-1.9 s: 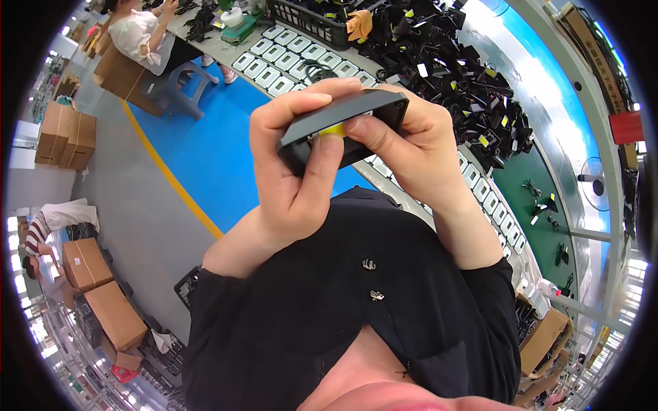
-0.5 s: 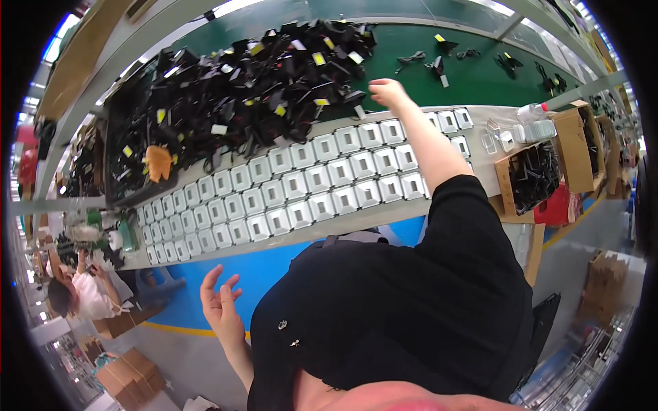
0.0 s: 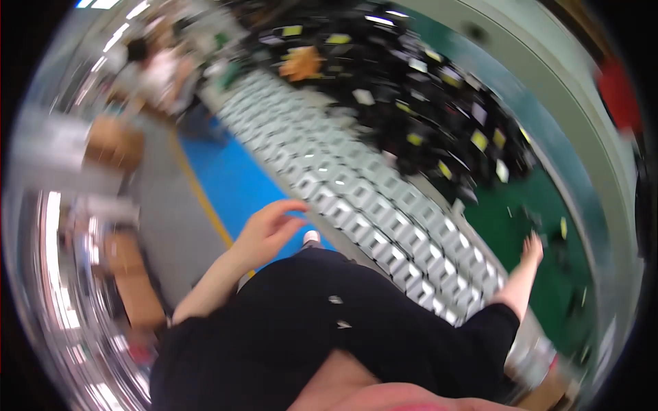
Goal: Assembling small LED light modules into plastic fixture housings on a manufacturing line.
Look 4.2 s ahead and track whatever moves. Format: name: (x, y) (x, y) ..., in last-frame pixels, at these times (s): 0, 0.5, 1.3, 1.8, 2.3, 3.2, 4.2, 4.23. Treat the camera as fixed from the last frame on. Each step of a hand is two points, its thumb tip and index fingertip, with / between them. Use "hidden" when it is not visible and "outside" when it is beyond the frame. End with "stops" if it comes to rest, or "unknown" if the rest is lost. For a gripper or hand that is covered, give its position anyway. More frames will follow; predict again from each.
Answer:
black lamp housing with wired LED board: (531, 219) (544, 205) (190, 184) (205, 176) (186, 163) (173, 163) (166, 176) (166, 177)
left hand: (297, 223)/(306, 209) (285, 204)/(293, 191) (165, 187)/(178, 166) (175, 182)/(188, 163) (167, 176)/(173, 151) (156, 166)/(151, 154) (141, 204)/(138, 164) (141, 202)/(137, 165)
right hand: (534, 234)/(534, 232) (544, 206)/(543, 202) (188, 181)/(173, 186) (140, 195)/(116, 183) (181, 171)/(166, 166) (164, 188)/(151, 183) (162, 192)/(143, 184) (163, 193)/(142, 185)

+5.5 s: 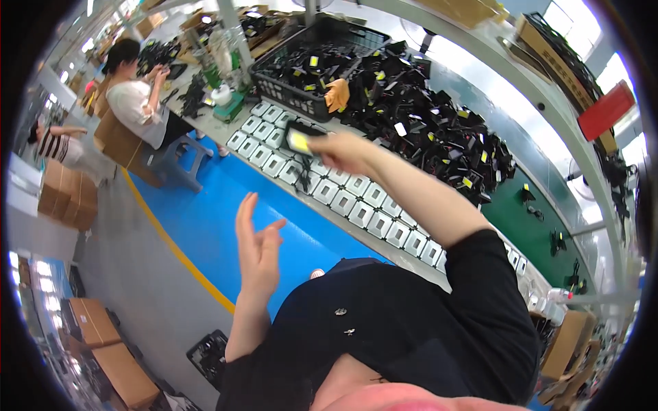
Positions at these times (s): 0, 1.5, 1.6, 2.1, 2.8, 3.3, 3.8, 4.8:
black lamp housing with wired LED board: (526, 194) (522, 184) (529, 184) (516, 146) (304, 197) (312, 208) (328, 211) (334, 205)
left hand: (271, 227)/(255, 197) (401, 238)/(397, 228) (402, 234)/(399, 224) (416, 191)/(418, 173) (300, 171)/(304, 142) (305, 178)/(302, 159) (329, 203)/(326, 167) (330, 242)/(316, 181)
right hand: (309, 139)/(317, 149) (518, 190)/(519, 189) (522, 190)/(524, 190) (515, 174)/(523, 167) (365, 186)/(366, 172) (361, 192)/(360, 188) (370, 206)/(361, 205) (351, 222)/(334, 213)

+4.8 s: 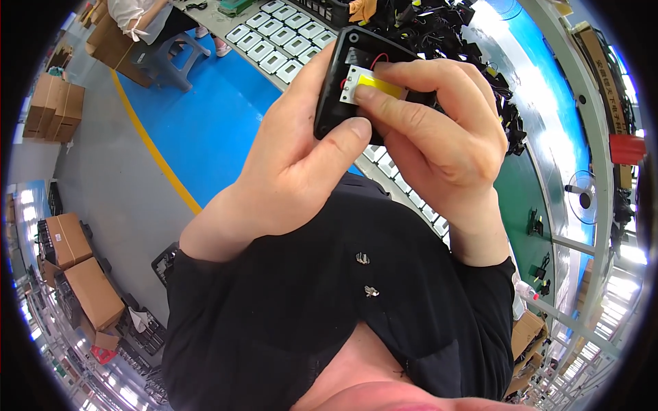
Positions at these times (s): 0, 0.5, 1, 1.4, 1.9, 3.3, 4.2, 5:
black lamp housing with wired LED board: (368, 87) (371, 108) (397, 95) (391, 92) (410, 108) outside hidden hidden
black lamp housing with wired LED board: (535, 223) (535, 223) (535, 223) (535, 223) (535, 223) (535, 223) (535, 223) (518, 208)
left hand: (361, 125)/(358, 46) (341, 100)/(361, 55) (373, 95)/(379, 58) (370, 85)/(372, 61) (401, 106)/(403, 76) (202, 171)/(201, 151) (376, 148)/(373, 136) (366, 171)/(357, 165)
right hand: (385, 113)/(375, 88) (454, 159)/(437, 111) (402, 93)/(397, 90) (393, 90)/(387, 90) (418, 107)/(414, 105) outside (508, 212)/(512, 215) (506, 211)/(512, 212)

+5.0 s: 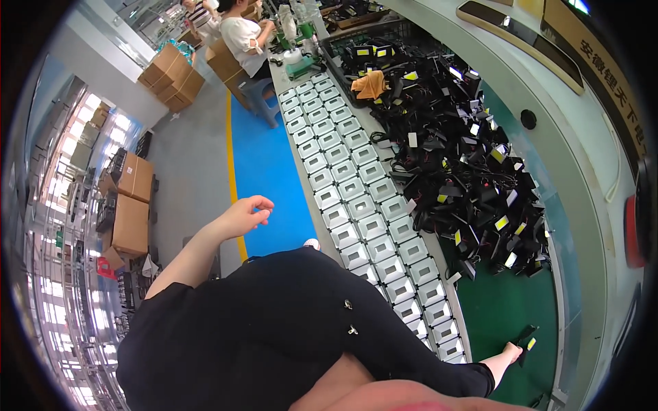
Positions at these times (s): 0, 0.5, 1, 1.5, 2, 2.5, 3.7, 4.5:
black lamp housing with wired LED board: (525, 342) (451, 228) (204, 129) (175, 136) (169, 129) (163, 132) (163, 134) (139, 156)
left hand: (268, 212)/(272, 209) (309, 166)/(326, 186) (216, 136)/(239, 128) (199, 147)/(211, 120) (202, 130)/(208, 118) (201, 133)/(205, 118) (195, 155)/(209, 124) (176, 159)/(179, 140)
right hand: (509, 342)/(517, 346) (461, 264)/(470, 257) (252, 168)/(241, 157) (216, 144)/(226, 131) (211, 156)/(216, 145) (209, 147)/(204, 133) (213, 154)/(201, 137) (187, 156)/(194, 155)

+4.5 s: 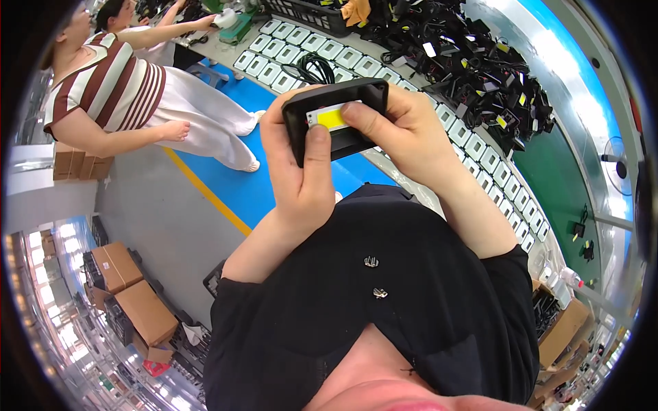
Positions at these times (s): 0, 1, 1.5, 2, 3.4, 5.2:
black lamp housing with wired LED board: (336, 120) (293, 121) hidden hidden hidden hidden
black lamp housing with wired LED board: (578, 228) (578, 228) (578, 228) (578, 228) (582, 164) (310, 70)
left hand: (323, 127)/(307, 93) (269, 140)/(262, 109) (230, 155)/(234, 141) (333, 138)/(334, 129) (360, 124)/(361, 117) (299, 69)/(310, 39)
right hand: (347, 113)/(341, 111) (297, 119)/(297, 112) outside (531, 147)/(530, 144) (581, 165)/(582, 162) (380, 74)/(376, 63)

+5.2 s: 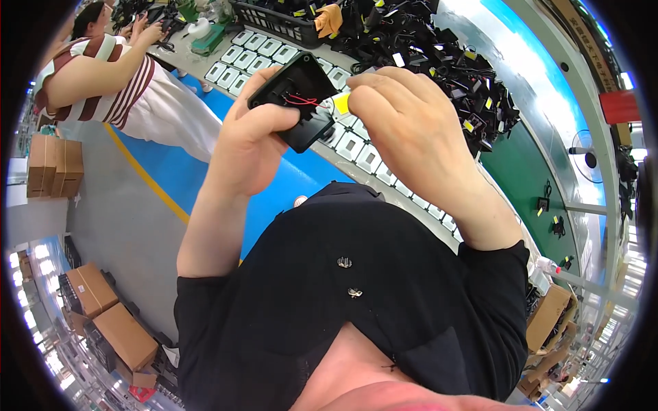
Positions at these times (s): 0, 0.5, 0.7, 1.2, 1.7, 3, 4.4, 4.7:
black lamp housing with wired LED board: (294, 101) (321, 73) (325, 69) (326, 72) (333, 72) (326, 67) (328, 61) (331, 66)
left hand: (288, 109)/(297, 71) (341, 76)/(314, 51) (352, 72)/(320, 44) (342, 77)/(327, 41) (330, 105)/(319, 38) (339, 75)/(314, 26) (308, 66)/(321, 30) (313, 75)/(320, 22)
right hand: (369, 115)/(368, 106) (394, 110)/(372, 87) (391, 109)/(372, 89) (380, 106)/(375, 85) (349, 98)/(343, 68) (397, 95)/(385, 63) (361, 86)/(346, 57) (345, 85)/(329, 55)

